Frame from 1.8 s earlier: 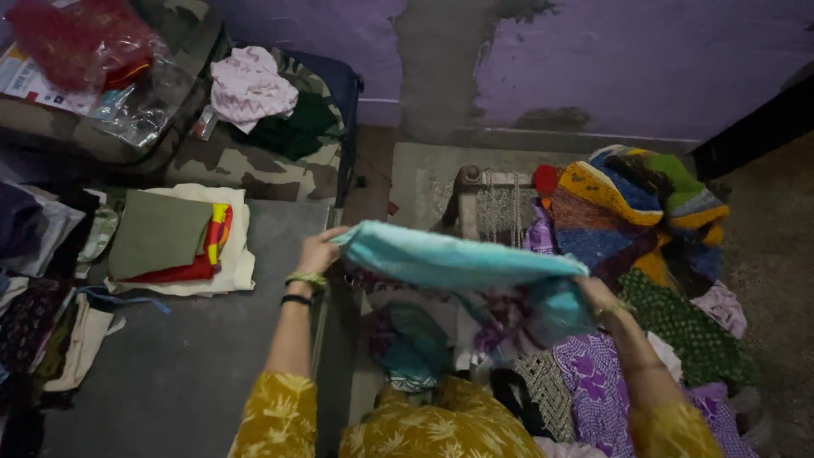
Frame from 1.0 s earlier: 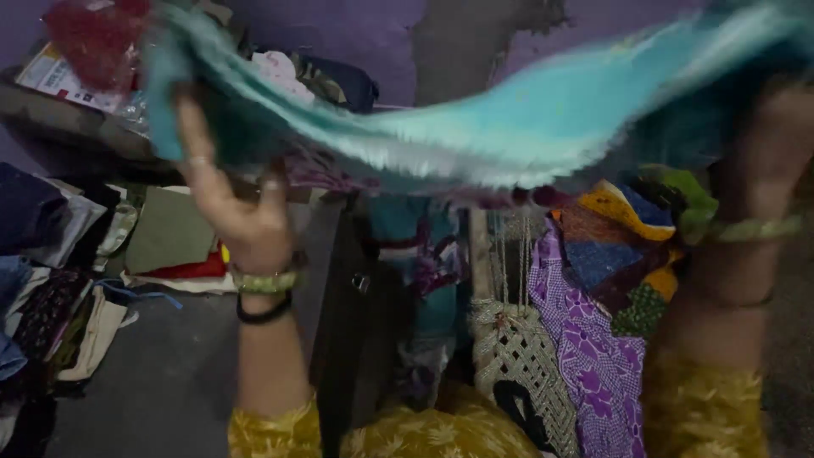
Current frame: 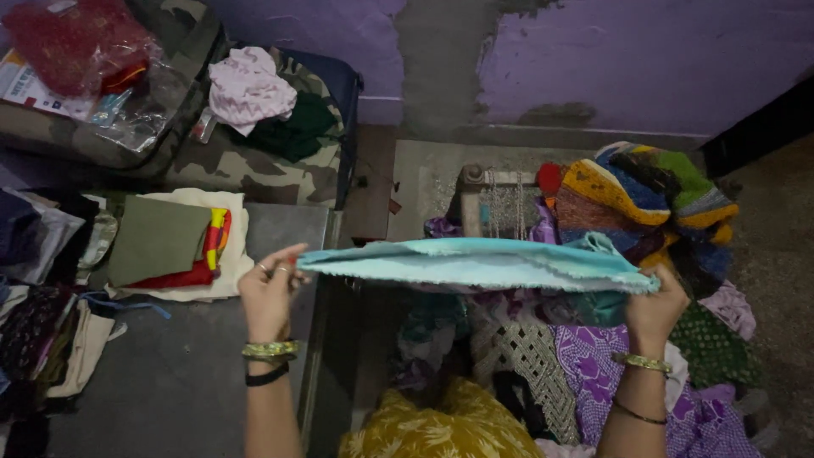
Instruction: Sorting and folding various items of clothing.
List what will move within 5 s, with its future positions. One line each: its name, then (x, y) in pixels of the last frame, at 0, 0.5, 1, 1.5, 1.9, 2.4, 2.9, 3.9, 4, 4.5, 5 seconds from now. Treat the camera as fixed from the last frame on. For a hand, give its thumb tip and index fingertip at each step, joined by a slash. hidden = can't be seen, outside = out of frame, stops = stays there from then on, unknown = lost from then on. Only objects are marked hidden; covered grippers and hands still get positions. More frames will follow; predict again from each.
teal and purple floral cloth: (471, 274) (472, 283) (465, 287) (447, 292) (494, 297) (469, 303) (480, 310) (545, 341) (517, 332) (490, 323) (504, 334)
left hand: (290, 255)/(298, 246) (330, 310)/(327, 286) (291, 281)/(293, 271) (311, 243)/(313, 234) (388, 242)/(383, 234) (518, 321)/(514, 293) (430, 302)/(424, 283) (447, 295)/(452, 287) (484, 310)/(491, 302) (461, 308)/(469, 303) (449, 335)/(462, 318)
right hand: (639, 276)/(639, 281) (637, 273)/(635, 279) (638, 282)/(636, 288) (583, 311)/(586, 308) (614, 327)/(642, 325) (505, 334)/(504, 325) (544, 325)/(540, 311) (678, 311)/(702, 317) (549, 335)/(571, 292) (546, 342)/(526, 322) (572, 360)/(555, 337)

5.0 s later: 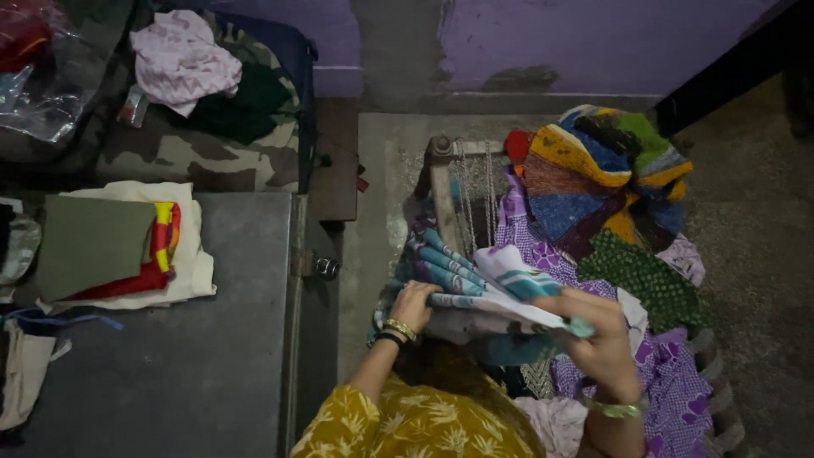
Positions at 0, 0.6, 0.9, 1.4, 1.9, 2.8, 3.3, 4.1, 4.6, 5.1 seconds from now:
teal and purple floral cloth: (483, 303) (503, 281) (525, 268) (534, 269) (483, 280) (475, 281) (491, 277) (532, 263) (418, 271) (433, 266)
left hand: (427, 308)/(439, 290) (339, 189)/(339, 180) (319, 161)/(323, 150) (331, 176)/(331, 163) (469, 261)/(476, 252) (432, 309)/(434, 294) (415, 302)/(417, 297) (315, 158)/(324, 142) (258, 135)/(260, 129) (283, 157)/(284, 152)
right hand: (553, 322)/(536, 302) (694, 273)/(683, 257) (758, 277)/(765, 263) (755, 271)/(750, 262) (516, 267)/(529, 241) (564, 275)/(578, 268) (604, 275)/(614, 273) (736, 262)/(724, 275) (530, 382)/(532, 358) (559, 297)/(547, 280)

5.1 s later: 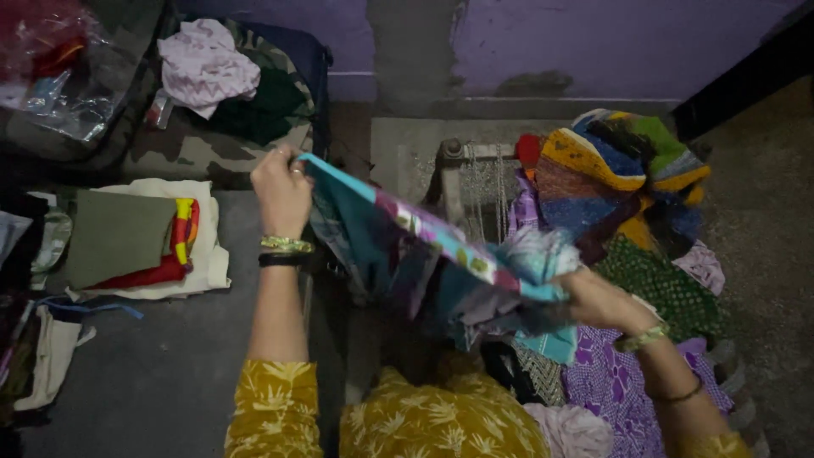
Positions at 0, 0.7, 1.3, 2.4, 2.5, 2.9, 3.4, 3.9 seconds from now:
teal and purple floral cloth: (439, 270) (474, 276) (464, 310) (518, 270) (526, 270) (518, 268) (550, 267) (553, 269)
left hand: (295, 163)/(296, 158) (330, 205)/(335, 204) (485, 267)/(489, 260) (441, 304)/(440, 291) (418, 289)/(417, 285) (350, 194)/(352, 192) (339, 204)/(351, 187) (403, 218)/(408, 212)
right hand: (566, 303)/(555, 286) (595, 253)/(601, 257) (488, 291)/(474, 267) (595, 243)/(602, 251) (625, 232)/(627, 243) (699, 255)/(688, 241) (765, 268)/(754, 258) (707, 232)/(708, 245)

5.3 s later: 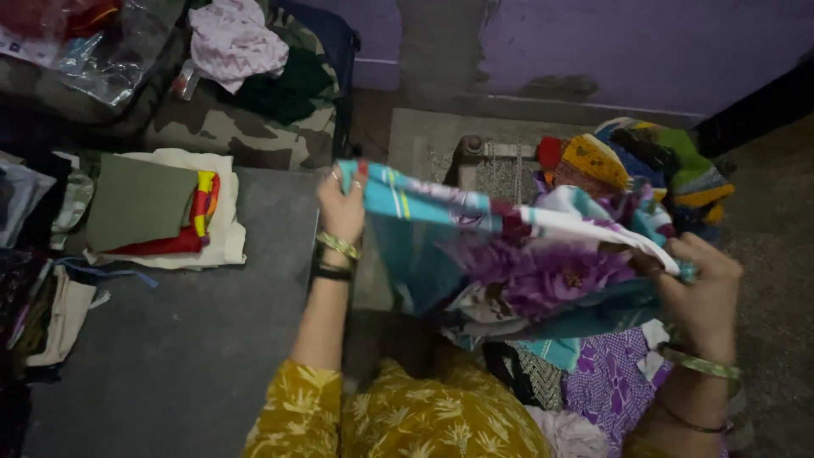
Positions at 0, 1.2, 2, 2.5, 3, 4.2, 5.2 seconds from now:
teal and purple floral cloth: (521, 261) (547, 262) (524, 287) (555, 302) (574, 324) (521, 297) (526, 290)
left hand: (361, 173)/(359, 172) (426, 160)/(428, 159) (517, 300)/(511, 276) (439, 322)/(445, 306) (374, 311)/(377, 296) (422, 302)/(424, 291) (478, 294)/(490, 280)
right hand: (642, 252)/(656, 258) (676, 283)/(688, 283) (511, 313)/(502, 293) (752, 332)/(735, 314) outside (446, 389)/(446, 380) (504, 280)/(506, 267)

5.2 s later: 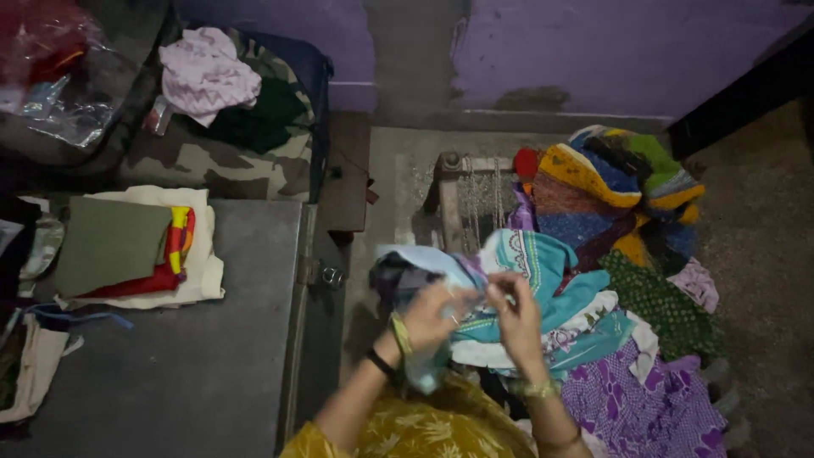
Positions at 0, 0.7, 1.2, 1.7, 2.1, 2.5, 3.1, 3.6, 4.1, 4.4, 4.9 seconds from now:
teal and purple floral cloth: (509, 303) (514, 306) (512, 313) (515, 316) (512, 316) (507, 315) (496, 314) (503, 314) (512, 313) stops
left hand: (462, 309)/(473, 295) (410, 309)/(430, 330) (410, 303)/(403, 314) (424, 315)/(423, 325) (413, 310)/(409, 318) (352, 257)/(354, 242) (331, 232)/(321, 229) (374, 252)/(373, 248) (461, 303)/(451, 327) (431, 284)/(428, 296) (460, 324)/(442, 324)
right hand: (486, 294)/(489, 281) (465, 316)/(462, 291) (455, 369)/(447, 361) (459, 352)/(456, 343) (458, 357)/(455, 348) (461, 328)/(468, 312) (517, 319)/(514, 313) (498, 326)/(508, 328) (487, 314)/(480, 317) (447, 357)/(446, 361) (474, 296)/(474, 302)

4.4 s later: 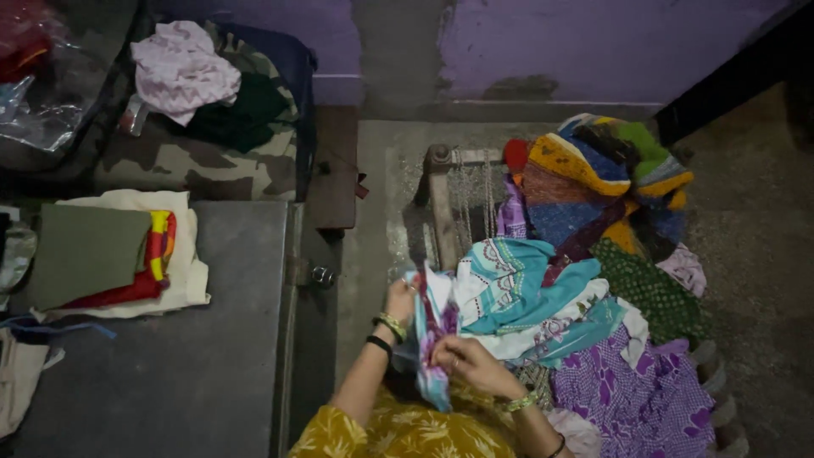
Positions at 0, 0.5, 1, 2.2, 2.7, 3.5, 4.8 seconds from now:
teal and purple floral cloth: (509, 305) (508, 303) (496, 300) (490, 294) (502, 298) (505, 298) (501, 304)
left hand: (423, 278)/(420, 289) (453, 319)/(435, 319) (409, 300)/(400, 296) (448, 321)/(441, 319) (426, 260)/(428, 279) (431, 285)/(441, 280) (431, 304)/(440, 297)
right hand: (441, 352)/(440, 356) (467, 289)/(467, 296) (506, 287)/(489, 279) (487, 264)/(468, 263) (451, 313)/(453, 304) (453, 301)/(463, 280) (483, 316)/(493, 303)

